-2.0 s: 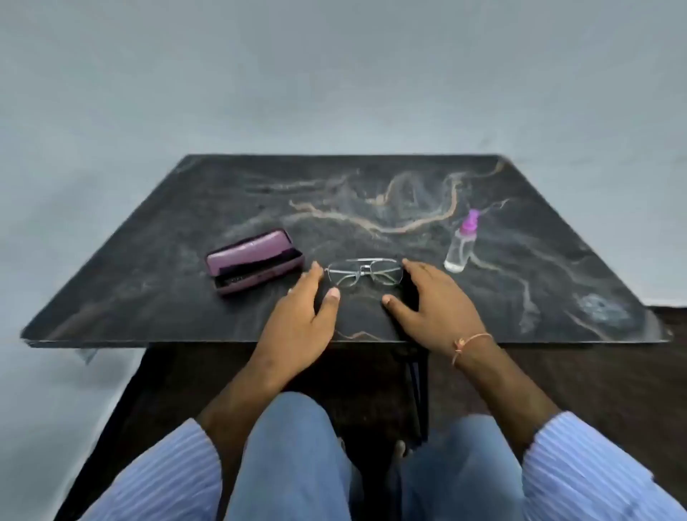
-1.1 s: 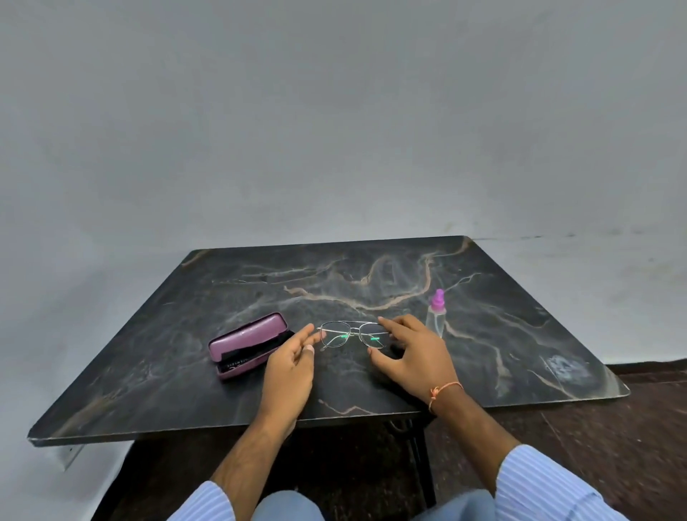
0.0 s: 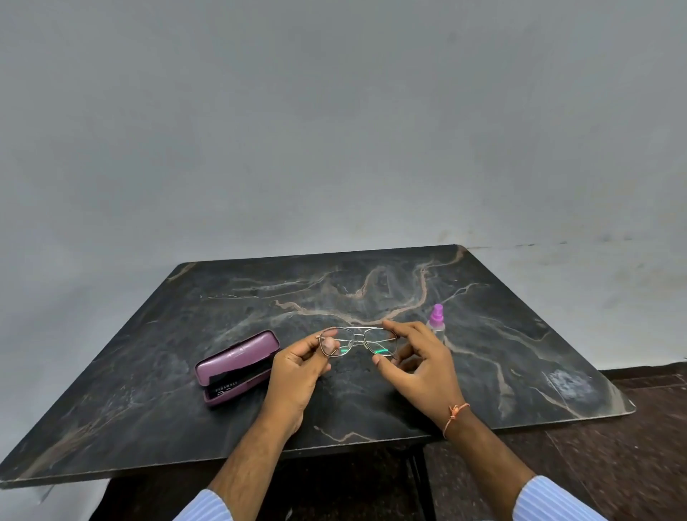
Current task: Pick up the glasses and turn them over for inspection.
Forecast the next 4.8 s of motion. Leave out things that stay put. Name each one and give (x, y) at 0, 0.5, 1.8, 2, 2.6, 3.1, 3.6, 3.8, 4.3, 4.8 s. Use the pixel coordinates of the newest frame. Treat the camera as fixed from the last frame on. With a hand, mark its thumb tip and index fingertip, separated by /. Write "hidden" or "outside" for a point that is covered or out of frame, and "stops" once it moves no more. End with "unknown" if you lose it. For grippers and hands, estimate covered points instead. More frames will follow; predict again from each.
metal-framed glasses: (357, 338) (350, 337) (342, 331) (342, 330) (340, 332) (341, 326) (350, 329) (357, 336) (366, 343) (356, 327)
left hand: (331, 340)/(336, 330) (323, 335)/(329, 327) (314, 337)/(320, 328) (314, 337)/(319, 328) (309, 334)/(317, 325) (307, 336)/(302, 310) (304, 346)/(323, 331) (312, 356)/(332, 346) (324, 354)/(341, 362) (319, 340)/(333, 350)
right hand: (377, 356)/(384, 321) (373, 358)/(382, 315) (372, 329)/(373, 315) (379, 329)/(381, 312) (378, 331)/(377, 311) (379, 329)/(378, 313) (384, 326)/(384, 308) (391, 323)/(391, 308) (396, 326)/(393, 312) (395, 332)/(402, 310)

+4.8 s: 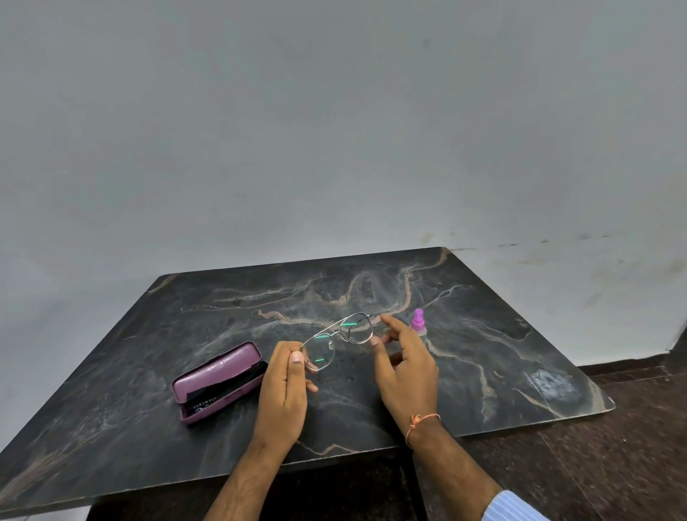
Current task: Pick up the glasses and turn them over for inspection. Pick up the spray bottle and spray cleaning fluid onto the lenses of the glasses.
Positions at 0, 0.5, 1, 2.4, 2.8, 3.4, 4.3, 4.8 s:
metal-framed glasses: (336, 336) (328, 328) (331, 328) (337, 334) (343, 336) (339, 333) (334, 326) (325, 304)
clear spray bottle with purple nozzle: (419, 328) (415, 332) (416, 354) (372, 347) (341, 369) (397, 342) (415, 355) (420, 379)
left hand: (297, 351)/(312, 361) (290, 349)/(306, 355) (291, 347)/(306, 354) (303, 347)/(314, 363) (309, 348)/(320, 359) (304, 347)/(314, 362) (292, 346)/(303, 357) (284, 345)/(296, 334)
right hand: (376, 340)/(382, 316) (401, 342)/(421, 303) (414, 344)/(395, 311) (367, 351)/(366, 316) (345, 377)/(332, 340) (393, 345)/(403, 310) (407, 346)/(410, 344) (326, 333)/(307, 351)

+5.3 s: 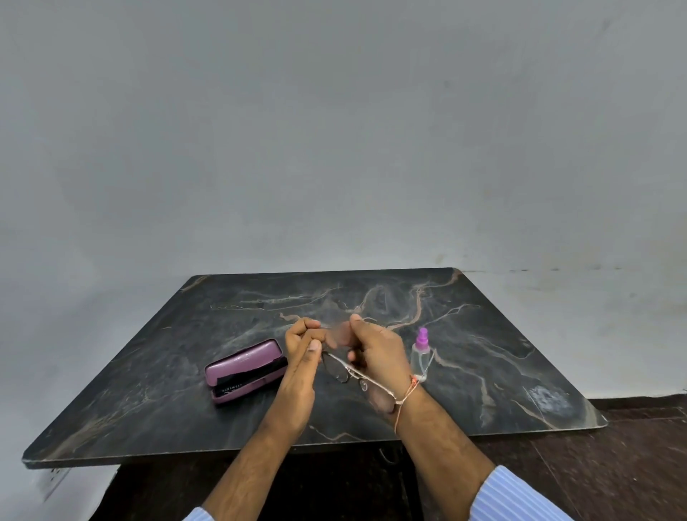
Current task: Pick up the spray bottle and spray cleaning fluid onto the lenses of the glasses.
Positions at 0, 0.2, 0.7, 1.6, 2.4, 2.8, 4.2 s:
metal-framed glasses: (357, 378) (359, 379) (377, 384) (344, 343) stops
clear spray bottle with purple nozzle: (421, 356) (421, 356) (421, 356) (421, 356) (405, 346) (408, 351) (361, 357)
left hand: (318, 338)/(336, 340) (317, 340)/(335, 326) (395, 398)/(387, 390) (314, 340)/(314, 342) (323, 339)/(324, 338) (321, 337)/(322, 336) (326, 339)/(326, 337)
right hand: (352, 318)/(339, 330) (362, 311)/(347, 329) (371, 303)/(359, 326) (390, 302)/(391, 314) (401, 355)/(423, 318) (408, 352)/(407, 321) (356, 368)/(351, 338)

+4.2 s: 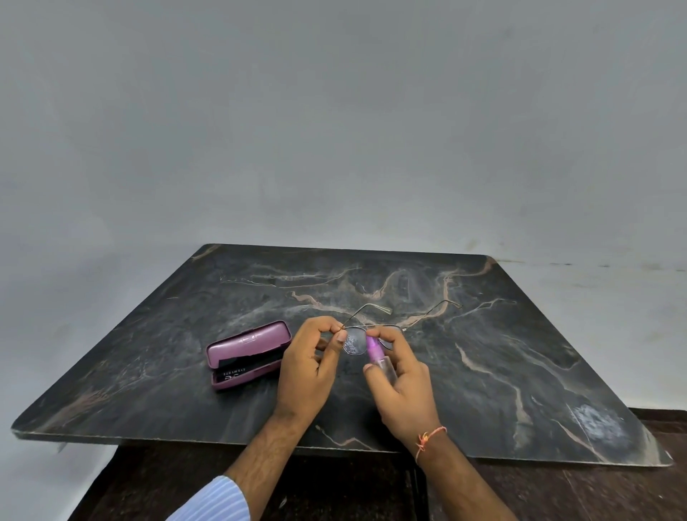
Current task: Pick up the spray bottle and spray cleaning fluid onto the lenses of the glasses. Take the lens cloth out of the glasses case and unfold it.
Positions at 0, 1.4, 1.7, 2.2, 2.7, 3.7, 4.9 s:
metal-framed glasses: (364, 334) (371, 338) (373, 349) (368, 337) (372, 349) stops
clear spray bottle with purple nozzle: (381, 362) (474, 360) stops
purple glasses case: (249, 354) (249, 354) (249, 354) (249, 354) (249, 354) (246, 358) (228, 360)
black lens cloth: (249, 363) (249, 363) (249, 363) (249, 363) (249, 363) (249, 363) (222, 348)
left hand: (341, 331)/(341, 329) (338, 333)/(340, 330) (337, 346)/(340, 340) (332, 354)/(335, 346) (333, 363)/(336, 354) (219, 363)/(230, 337) (243, 386)/(235, 345)
right hand: (373, 367)/(369, 332) (517, 341)/(490, 358) (471, 324)/(442, 356) (437, 356)/(431, 362) (430, 379)/(432, 383) (375, 357)/(379, 356) (257, 343)/(255, 348)

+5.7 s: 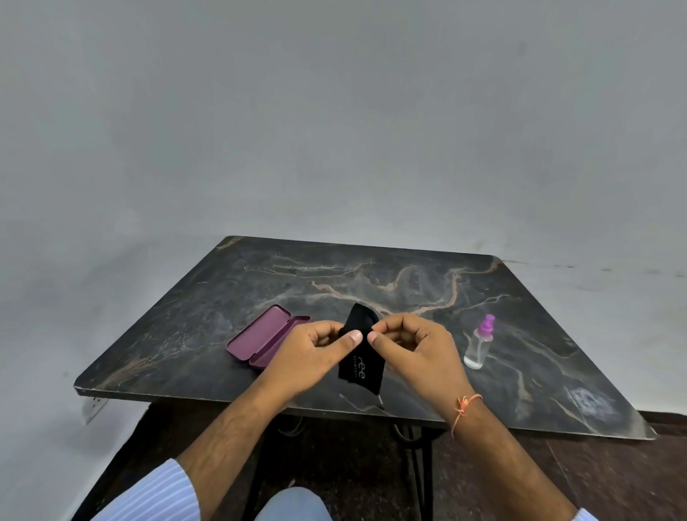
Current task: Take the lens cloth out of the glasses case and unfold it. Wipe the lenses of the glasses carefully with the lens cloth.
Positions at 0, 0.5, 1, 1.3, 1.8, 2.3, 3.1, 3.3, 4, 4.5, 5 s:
black lens cloth: (362, 348) (386, 344) (397, 362) (406, 367) (408, 368) (412, 366) (402, 382) (418, 377) (444, 392) (435, 387) (410, 330)
left hand: (354, 333)/(360, 334) (375, 332)/(385, 319) (365, 341)/(388, 329) (382, 357)/(387, 319) (368, 347)/(392, 335) (371, 349)/(395, 351) (376, 371)/(388, 365) (346, 356)/(360, 339) (361, 341)/(363, 334) (355, 325)/(353, 325) (346, 325)/(344, 320)
right hand: (372, 334)/(374, 333) (383, 347)/(379, 341) (401, 349)/(408, 352) (404, 343)/(406, 330) (417, 358)/(411, 356) (420, 353)/(410, 345) (394, 377)/(396, 368) (413, 374)/(415, 366) (442, 395)/(439, 390) (432, 389)/(432, 388) (419, 322)/(400, 327)

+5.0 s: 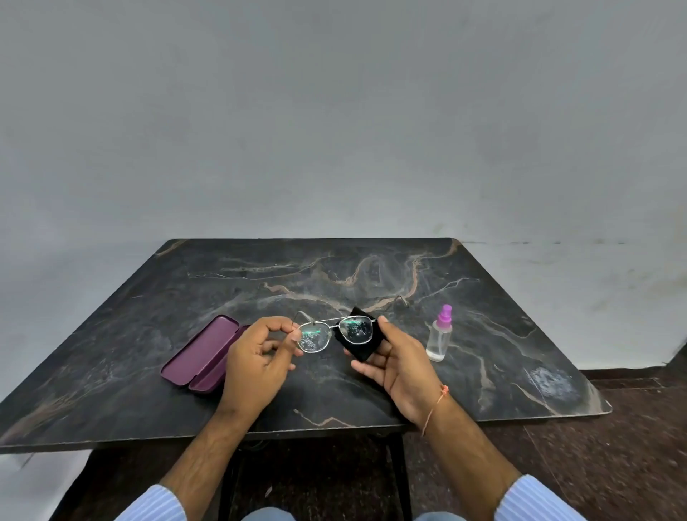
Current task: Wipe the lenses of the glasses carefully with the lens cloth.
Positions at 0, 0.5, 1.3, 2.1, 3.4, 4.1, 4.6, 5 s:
metal-framed glasses: (335, 329) (339, 337) (339, 345) (335, 344) stops
left hand: (295, 333)/(293, 329) (303, 332)/(308, 318) (330, 374)/(322, 330) (327, 368)/(318, 326) stops
right hand: (375, 321)/(357, 327) (370, 333)/(358, 334) stops

